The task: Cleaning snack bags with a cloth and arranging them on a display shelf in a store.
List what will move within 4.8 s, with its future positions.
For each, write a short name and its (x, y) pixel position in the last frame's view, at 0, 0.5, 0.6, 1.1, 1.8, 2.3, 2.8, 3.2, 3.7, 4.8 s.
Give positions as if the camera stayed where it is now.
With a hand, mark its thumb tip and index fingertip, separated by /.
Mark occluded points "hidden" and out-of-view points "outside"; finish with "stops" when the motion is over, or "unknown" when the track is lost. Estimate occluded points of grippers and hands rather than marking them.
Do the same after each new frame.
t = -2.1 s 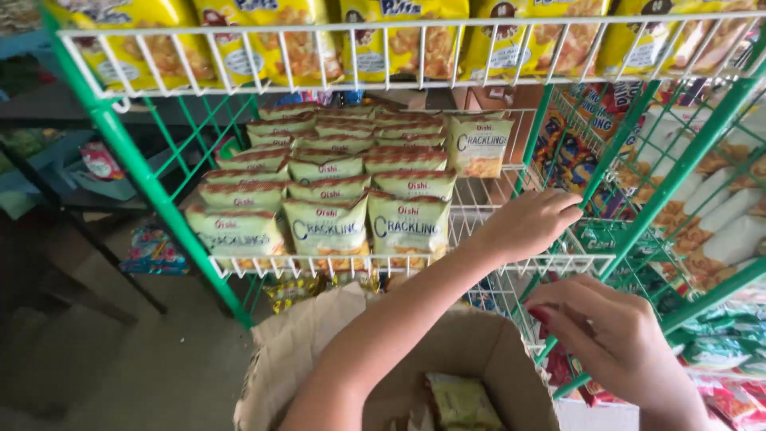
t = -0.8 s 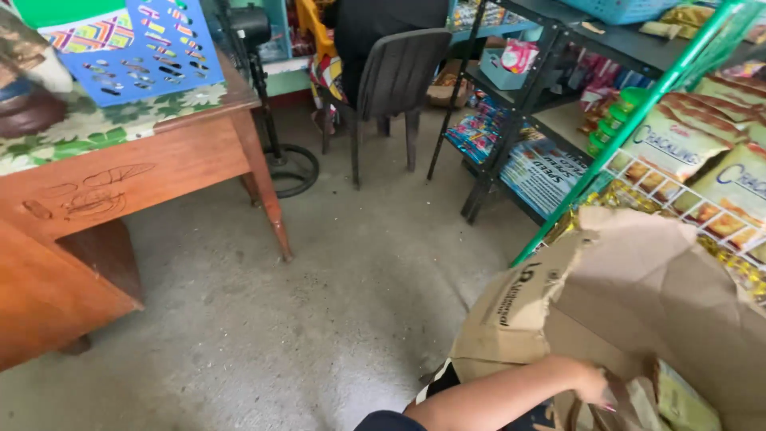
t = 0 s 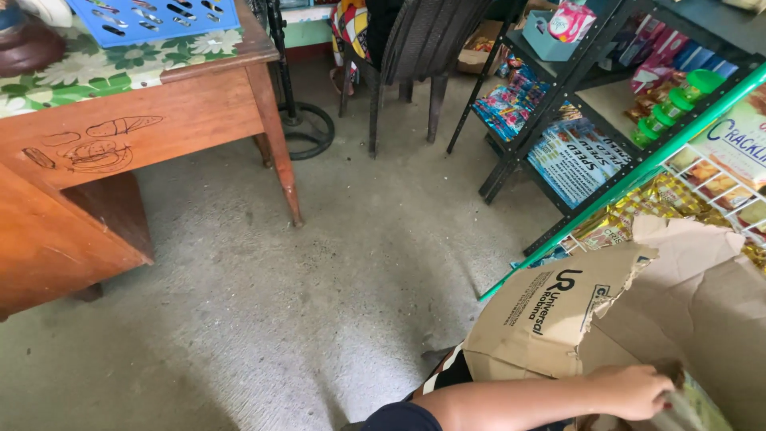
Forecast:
brown and cream striped cloth: (664, 420) (743, 415) (759, 418) outside outside outside outside outside outside outside
pale yellow Oishi Cracklings bag: (701, 407) hidden hidden hidden outside outside outside outside outside outside
left hand: (659, 403)/(668, 395) (680, 362)/(709, 386) (675, 383)/(702, 395) (637, 373)/(695, 421) outside outside outside outside outside outside

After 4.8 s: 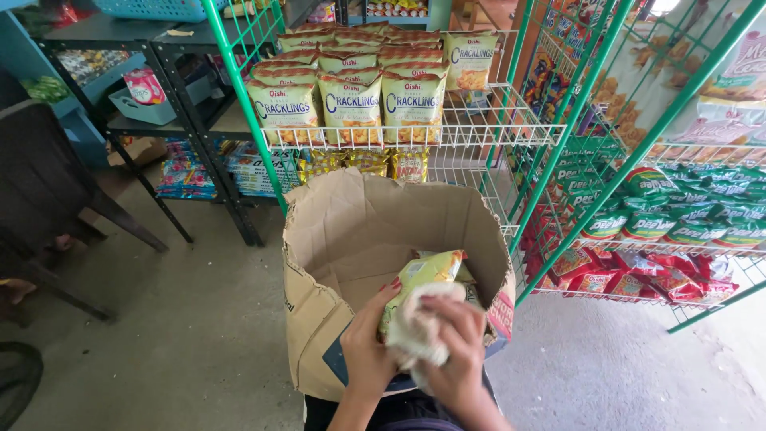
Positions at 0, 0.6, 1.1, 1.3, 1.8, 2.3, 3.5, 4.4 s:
brown and cream striped cloth: (421, 326) (419, 328) (401, 339) (416, 310) (440, 318) (466, 273) (487, 290) (429, 298)
pale yellow Oishi Cracklings bag: (421, 285) (417, 280) (410, 279) (440, 269) (376, 280) (403, 298) (428, 284) (400, 283)
left hand: (398, 329)/(397, 289) (407, 332)/(397, 298) (409, 341)/(393, 302) (406, 351)/(390, 315) (372, 311)/(365, 308) (412, 333)/(407, 320) (369, 336)/(339, 259) (411, 325)/(389, 275)
right hand: (414, 344)/(420, 317) (399, 361)/(404, 328) (382, 383)/(381, 339) (402, 345)/(405, 311) (440, 336)/(444, 300) (466, 284)/(463, 262) (487, 298)/(501, 268) (403, 351)/(406, 300)

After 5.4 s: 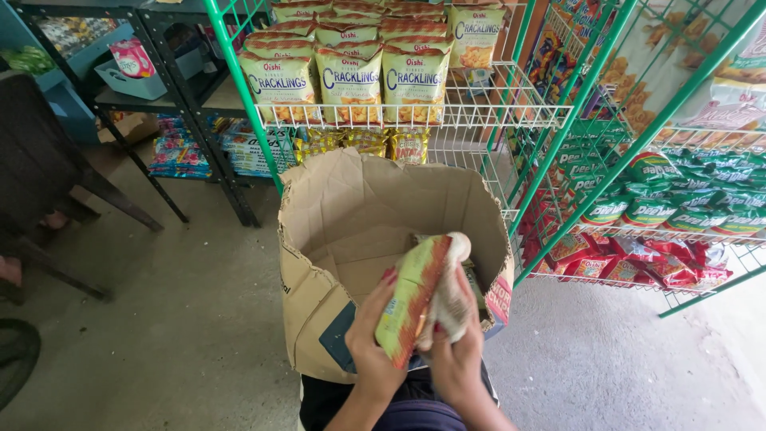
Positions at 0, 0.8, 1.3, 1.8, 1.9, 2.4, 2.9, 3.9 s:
brown and cream striped cloth: (449, 293) (442, 300) (440, 289) (443, 298) (454, 290) (429, 330) (420, 313) (447, 305)
pale yellow Oishi Cracklings bag: (410, 299) (405, 298) (405, 293) (412, 299) (416, 310) (408, 282) (400, 281) (410, 286)
left hand: (420, 318)/(395, 283) (413, 314)/(393, 283) (417, 313)/(393, 281) (427, 321)/(404, 286) (433, 326)/(412, 294) (413, 307)/(396, 272) (402, 310)/(386, 276) (408, 322)/(400, 276)
right hand: (434, 323)/(449, 275) (426, 345)/(429, 294) (431, 315)/(444, 264) (429, 330)/(449, 272) (449, 308)/(457, 265) (414, 360)/(424, 317) (399, 339)/(424, 274) (427, 311)/(427, 283)

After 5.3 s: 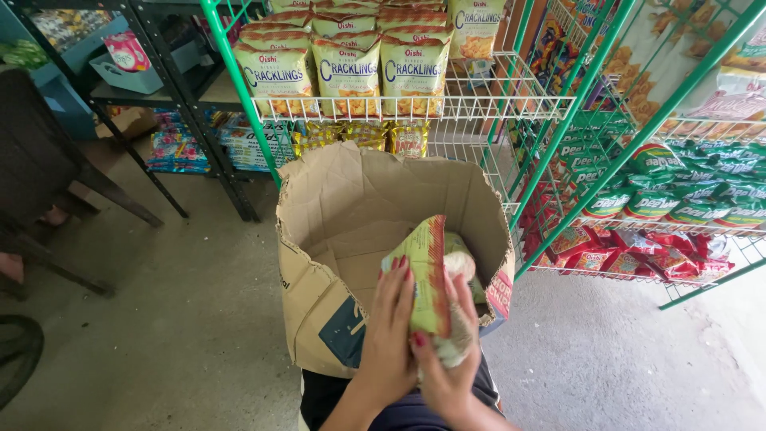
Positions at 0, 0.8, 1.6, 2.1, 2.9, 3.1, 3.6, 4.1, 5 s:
brown and cream striped cloth: (456, 305) (474, 287) (448, 283) (422, 315) (447, 297) (457, 290) (463, 296) (460, 291) (469, 287)
pale yellow Oishi Cracklings bag: (423, 278) (416, 322) (400, 284) (408, 262) (407, 277) (414, 295) (415, 310) (418, 291) (423, 289)
left hand: (422, 330)/(414, 276) (403, 337)/(402, 303) (396, 309)/(387, 280) (394, 312)/(388, 279) (407, 326)/(399, 298) (415, 335)/(409, 310) (410, 334)/(405, 308) (419, 329)/(415, 287) (402, 327)/(404, 279)
right hand: (417, 340)/(448, 287) (468, 286)/(467, 262) (426, 314)/(418, 281) (391, 364)/(381, 328) (404, 353)/(407, 306) (427, 332)/(428, 284) (454, 304)/(453, 265) (438, 294)/(451, 272) (462, 301)/(459, 254)

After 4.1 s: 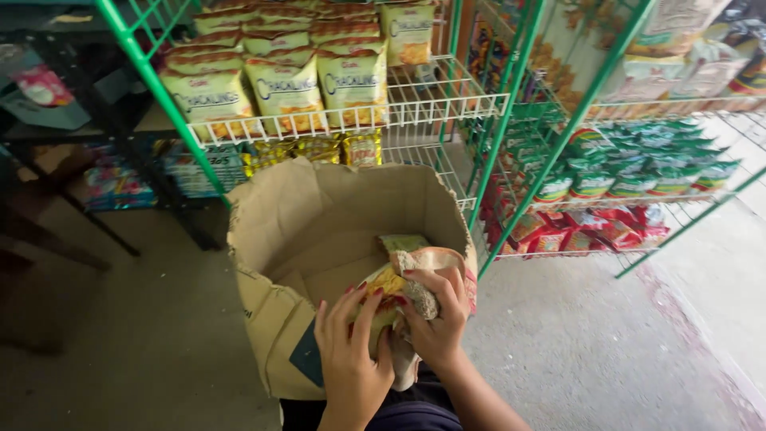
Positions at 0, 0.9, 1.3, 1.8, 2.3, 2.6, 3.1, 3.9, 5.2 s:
brown and cream striped cloth: (421, 293) (429, 288) (405, 311) (400, 305) (409, 313) (394, 302) (418, 305) (427, 316) (402, 308)
pale yellow Oishi Cracklings bag: (381, 299) (386, 296) (371, 288) (367, 290) (366, 293) (362, 261) (379, 283) (385, 300) (363, 282)
left hand: (387, 336)/(377, 296) (370, 338)/(367, 290) (365, 334)/(357, 289) (366, 331)/(353, 297) (375, 338)/(367, 317) (355, 324)/(359, 298) (361, 327)/(374, 311) (396, 350)/(359, 273) (373, 319)/(350, 279)
right hand: (401, 300)/(410, 276) (423, 303)/(416, 258) (386, 373)/(367, 323) (387, 350)/(372, 305) (415, 299)/(408, 257) (367, 353)/(362, 295) (417, 282)/(409, 253) (426, 324)/(404, 286) (390, 348)/(375, 295)

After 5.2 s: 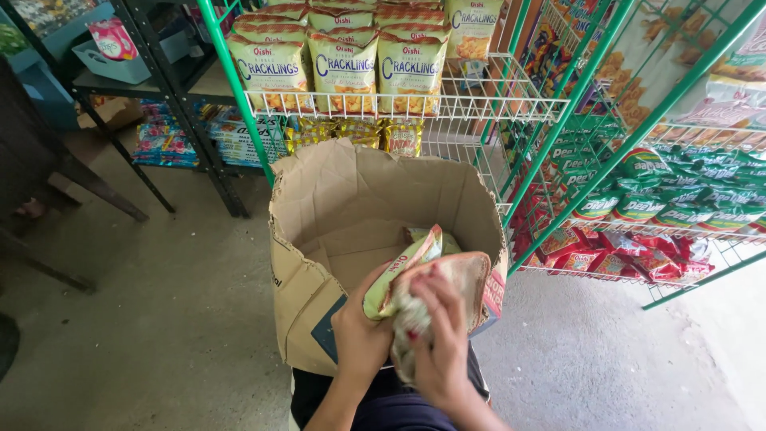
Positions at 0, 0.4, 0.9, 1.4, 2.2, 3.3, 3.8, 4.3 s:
brown and cream striped cloth: (437, 305) (433, 307) (421, 311) (444, 309) (458, 316) (468, 325) (445, 323) (474, 317)
pale yellow Oishi Cracklings bag: (400, 273) (397, 282) (399, 270) (414, 289) (398, 309) (406, 289) (418, 275) (393, 277)
left hand: (404, 312)/(388, 268) (404, 314)/(388, 277) (400, 310)/(386, 272) (419, 323)/(399, 278) (421, 344)/(389, 288) (393, 330)/(381, 283) (403, 316)/(393, 277) (395, 313)/(373, 286)
right hand: (418, 343)/(411, 288) (429, 316)/(425, 266) (407, 339)/(399, 285) (429, 310)/(459, 257) (477, 289)/(478, 263) (489, 278)/(492, 255) (424, 345)/(427, 295) (529, 276)/(522, 259)

